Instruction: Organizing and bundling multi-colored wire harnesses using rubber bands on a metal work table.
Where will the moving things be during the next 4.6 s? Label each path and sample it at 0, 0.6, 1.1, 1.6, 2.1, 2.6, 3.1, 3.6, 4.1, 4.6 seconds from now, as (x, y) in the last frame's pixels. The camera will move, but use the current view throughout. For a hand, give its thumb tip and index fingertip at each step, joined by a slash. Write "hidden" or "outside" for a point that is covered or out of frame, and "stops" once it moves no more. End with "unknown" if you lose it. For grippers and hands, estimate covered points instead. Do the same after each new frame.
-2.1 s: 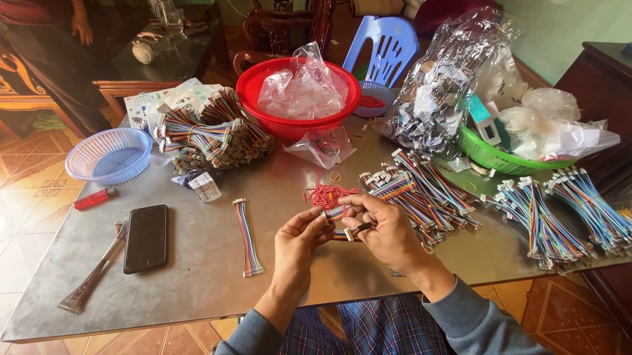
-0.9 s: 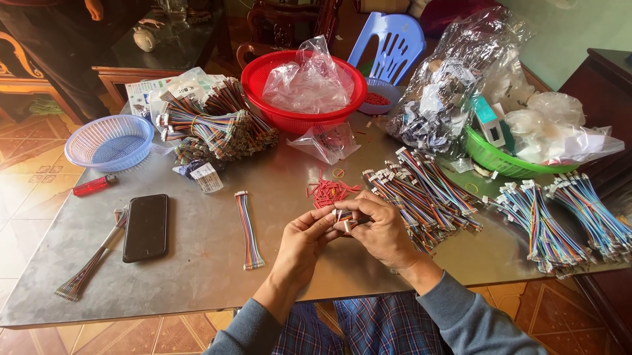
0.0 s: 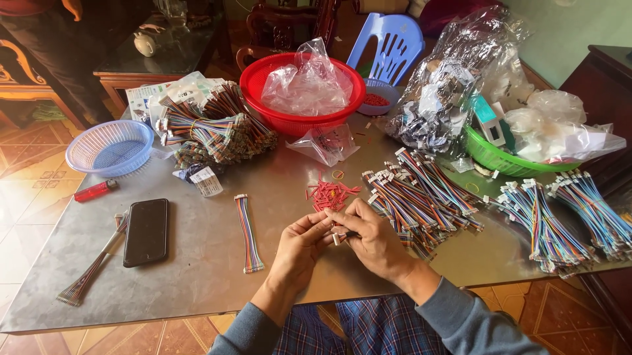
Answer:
short black wire lead with white connectors: (346, 236) (350, 223) (349, 215) (349, 206) (356, 212) (352, 220) (346, 219) (356, 206) (350, 202) (382, 199)
multicolored wire harness: (373, 227) (370, 229) (356, 222) (342, 215) (289, 212) (260, 219) (265, 224) (252, 215) stops
left hand: (333, 218)/(334, 213) (332, 222)/(334, 213) (332, 220)/(334, 212) (321, 214)/(321, 204) (271, 196)/(254, 174) (243, 209)/(227, 184) (279, 219)/(252, 191) (318, 230)/(322, 218) (314, 229)/(320, 218) (318, 214)/(323, 218)
right hand: (335, 229)/(326, 215) (348, 223)/(367, 231) (340, 223)/(355, 235) (342, 212)/(342, 215) (346, 229)/(344, 216) (373, 226)/(379, 231) (370, 227)/(372, 229) (351, 215)/(352, 212) (357, 205)/(351, 203) (368, 205)/(369, 198)

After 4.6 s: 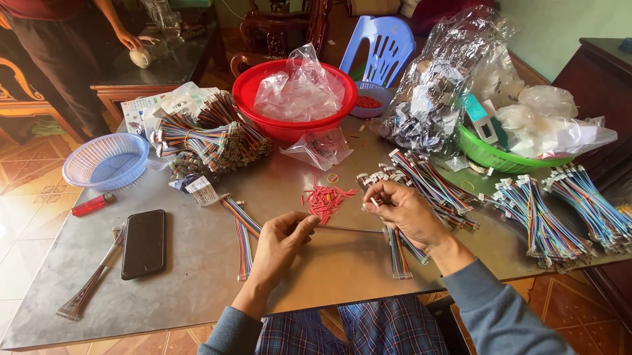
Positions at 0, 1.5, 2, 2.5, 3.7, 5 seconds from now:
short black wire lead with white connectors: (378, 200) (348, 246) (349, 231) hidden (416, 197) (359, 191)
multicolored wire harness: (247, 220) (247, 220) (247, 220) (247, 220) (261, 227) (246, 225)
multicolored wire harness: (351, 230) (361, 238) (364, 236) hidden (239, 213) (221, 229)
left hand: (315, 218)/(320, 222) (332, 229)/(336, 222) (334, 229)/(333, 221) (336, 229)/(336, 221) (254, 208)/(236, 185) (325, 224)/(327, 214)
right hand: (365, 207)/(365, 200) (347, 239)/(330, 220) (345, 230)/(359, 242) (346, 227)/(358, 241) (407, 204)/(414, 199) (356, 196)/(355, 193)

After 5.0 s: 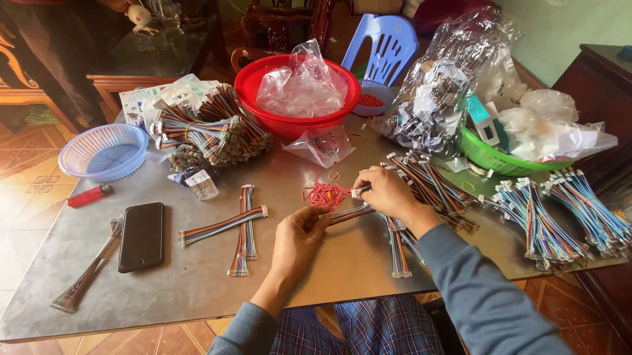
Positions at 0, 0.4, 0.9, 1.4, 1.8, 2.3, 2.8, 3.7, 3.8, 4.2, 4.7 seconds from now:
short black wire lead with white connectors: (361, 190) (357, 192) (378, 190) (370, 217) (346, 228) (348, 224) (342, 234) hidden hidden hidden (367, 212)
multicolored wire harness: (353, 214) (349, 215) (343, 203) (358, 191) (365, 196) (369, 211) (369, 227) hidden hidden hidden (345, 216)
left hand: (329, 223)/(330, 212) (325, 220)/(326, 211) (314, 207)/(313, 200) (319, 213)/(320, 205) (325, 215)/(325, 207) (330, 218)/(331, 212) (329, 218)/(331, 213) (336, 223)/(339, 215) (337, 223)/(338, 215) (332, 220)/(333, 213) (321, 212)/(320, 206)
right hand: (359, 195)/(358, 192) (357, 196)/(355, 194) (364, 193)/(358, 183) (348, 217)/(343, 208) (337, 219)/(331, 205) (337, 230)/(328, 213) (337, 230)/(328, 218) (340, 223)/(354, 235) (342, 223)/(354, 236) (340, 222)/(352, 234) (362, 222)/(364, 222)

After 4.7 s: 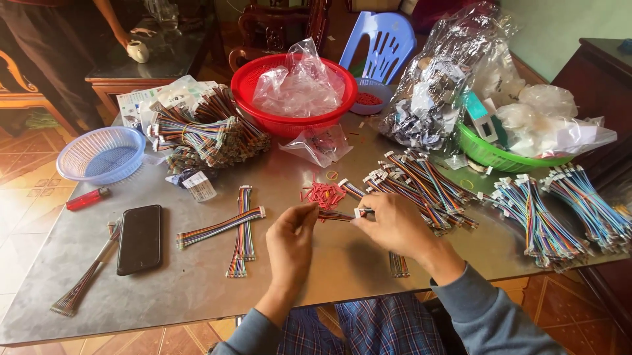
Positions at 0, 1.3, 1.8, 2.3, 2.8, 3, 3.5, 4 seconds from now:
short black wire lead with white connectors: (363, 212) (361, 202) (355, 183) (372, 181) (361, 206) (350, 220) (341, 226) (342, 234)
multicolored wire harness: (341, 216) (251, 233) stops
multicolored wire harness: hidden (340, 223) (332, 215) (334, 199) (341, 212) (350, 219) (367, 210) (365, 227)
left hand: (317, 213)/(316, 206) (314, 209)/(321, 208) (303, 213)/(305, 202) (294, 206)/(294, 194) (312, 213)/(310, 200) (319, 218)/(318, 207) (326, 220)/(326, 212) (326, 223)/(330, 216)
right hand: (358, 222)/(361, 222) (356, 208)/(351, 208) (359, 184)/(356, 187) (365, 188)/(353, 177) (352, 210)/(342, 204) (347, 222)/(336, 202) (335, 229)/(326, 216) (340, 237)/(328, 213)

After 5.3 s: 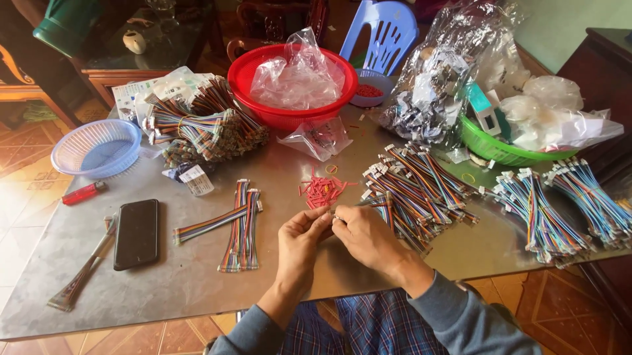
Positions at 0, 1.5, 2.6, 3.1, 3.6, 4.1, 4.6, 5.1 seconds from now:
short black wire lead with white connectors: hidden (395, 208) (345, 195) (357, 201) (339, 220) (341, 227) (343, 219) (343, 222)
multicolored wire harness: (215, 223) (220, 240) (227, 235) stops
multicolored wire harness: (363, 208) (246, 214) (242, 224) stops
multicolored wire harness: (397, 245) (397, 245) (342, 223) (337, 203) (367, 205) (364, 219) (364, 212) (360, 218)
left hand: (329, 217)/(330, 208) (261, 214)/(241, 181) (306, 211)/(311, 201) (310, 207)/(312, 200) (323, 211)/(324, 204) (323, 216)/(328, 210) stops
right hand: (338, 219)/(350, 231) (391, 215)/(400, 220) (354, 191)/(352, 187) (340, 204)/(333, 198) (335, 222)/(323, 206) (338, 229)/(325, 206) (342, 220)/(358, 234) (338, 218)/(351, 231)

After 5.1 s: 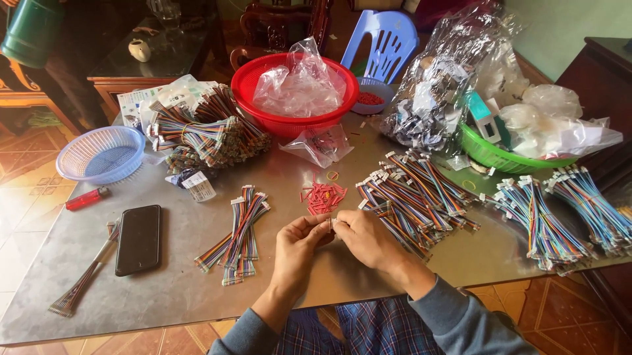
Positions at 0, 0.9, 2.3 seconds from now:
short black wire lead with white connectors: (343, 228) (342, 234) (409, 233)
multicolored wire harness: (360, 225) (318, 233) (265, 234)
left hand: (327, 223)/(332, 216) (310, 217)/(293, 188) (129, 261)/(110, 242)
right hand: (339, 224)/(352, 237) (325, 245)/(331, 241) (465, 243)/(472, 220)

